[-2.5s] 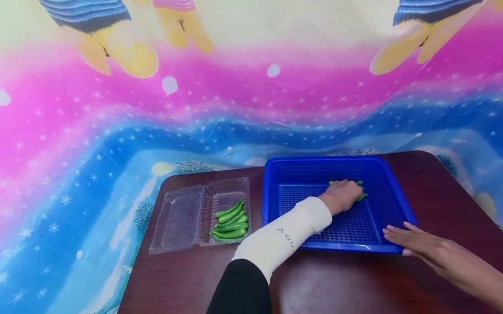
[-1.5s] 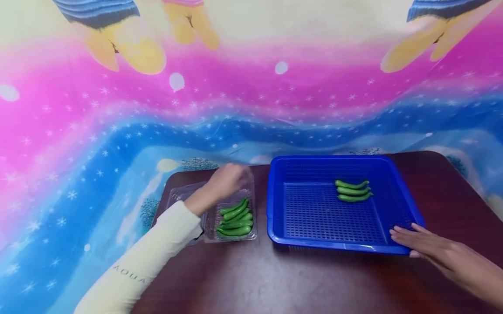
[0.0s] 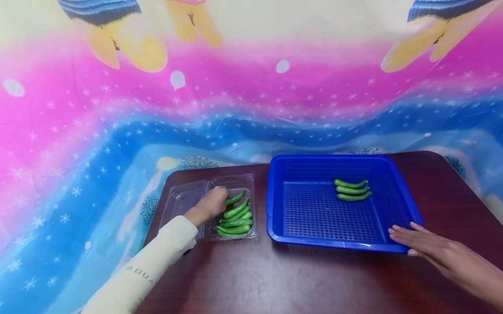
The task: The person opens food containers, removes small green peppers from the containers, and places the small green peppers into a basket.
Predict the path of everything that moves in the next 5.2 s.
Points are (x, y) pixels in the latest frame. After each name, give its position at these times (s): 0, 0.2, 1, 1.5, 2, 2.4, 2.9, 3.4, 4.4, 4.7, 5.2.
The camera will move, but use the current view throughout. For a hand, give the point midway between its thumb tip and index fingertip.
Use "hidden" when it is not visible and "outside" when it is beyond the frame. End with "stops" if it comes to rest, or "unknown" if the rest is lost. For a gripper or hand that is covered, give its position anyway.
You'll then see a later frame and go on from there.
small green pepper: (234, 199) (236, 198) (239, 175) (271, 157) (318, 163) (359, 173) (365, 198) (361, 199) (355, 202) stops
left hand: (225, 203) (232, 201) (237, 177) (270, 159) (314, 165) (349, 175) (361, 201) (360, 203) (303, 158) (247, 172) (235, 200)

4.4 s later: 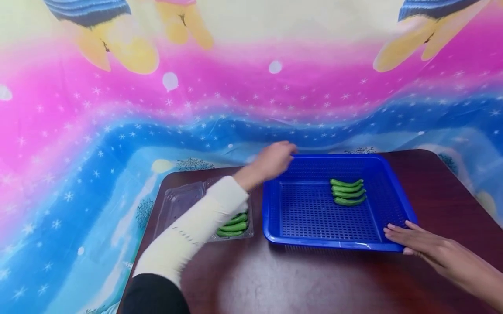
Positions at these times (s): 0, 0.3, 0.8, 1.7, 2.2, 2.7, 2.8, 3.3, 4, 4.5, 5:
small green pepper: (233, 204) (233, 204) (233, 204) (235, 200) (235, 183) (255, 159) (265, 155) (317, 162) (374, 196) (364, 208) (364, 203)
left hand: (298, 158) (242, 173) (230, 202) (228, 205) (232, 189) (254, 162) (263, 158) (310, 166) (365, 201) (360, 211) (362, 209)

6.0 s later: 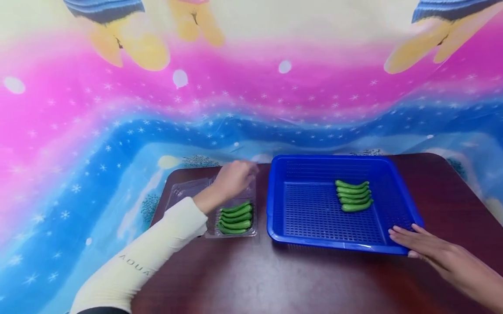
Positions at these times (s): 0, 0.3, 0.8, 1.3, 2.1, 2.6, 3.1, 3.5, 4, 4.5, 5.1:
small green pepper: (237, 208) (237, 208) (239, 207) (240, 204) (246, 173) (275, 163) (312, 164) (331, 173) (331, 182) (325, 184) (319, 186)
left hand: (260, 177) (234, 200) (235, 209) (234, 209) (244, 178) (271, 168) (305, 167) (327, 174) (328, 185) (328, 189) (321, 183)

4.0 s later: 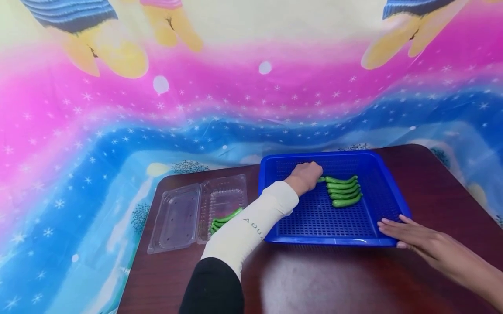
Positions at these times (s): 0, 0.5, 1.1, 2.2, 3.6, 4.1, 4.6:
small green pepper: (319, 180) (314, 181) (308, 183) stops
small green pepper: (229, 217) (229, 217) hidden (232, 214) (229, 202) (234, 178) (252, 167)
left hand: (317, 182) (318, 186) (310, 181) (232, 215) (225, 207) (232, 182) (248, 170)

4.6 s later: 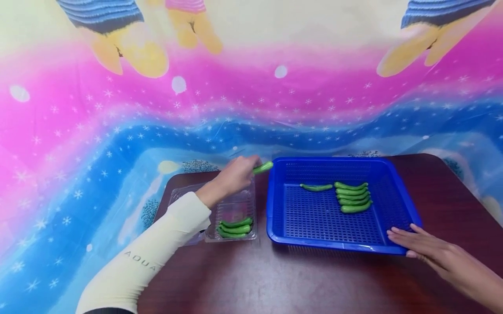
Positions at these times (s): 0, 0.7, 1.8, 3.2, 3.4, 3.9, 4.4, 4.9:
small green pepper: (263, 168) (313, 174) (326, 190) (320, 192) stops
small green pepper: (237, 223) (237, 223) (237, 223) (237, 223) (237, 223) (237, 223) (242, 221) (243, 212)
left hand: (259, 171) (310, 176) (326, 192) (314, 184) (277, 188) (240, 218) (238, 224) (240, 216)

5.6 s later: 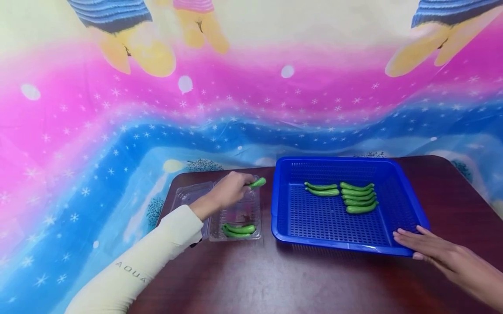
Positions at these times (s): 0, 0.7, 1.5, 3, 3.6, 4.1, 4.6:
small green pepper: (256, 183) (295, 170) (338, 180) (333, 197) (322, 198) stops
left hand: (256, 187) (296, 175) (330, 179) (333, 200) (315, 177) (253, 203) (246, 227)

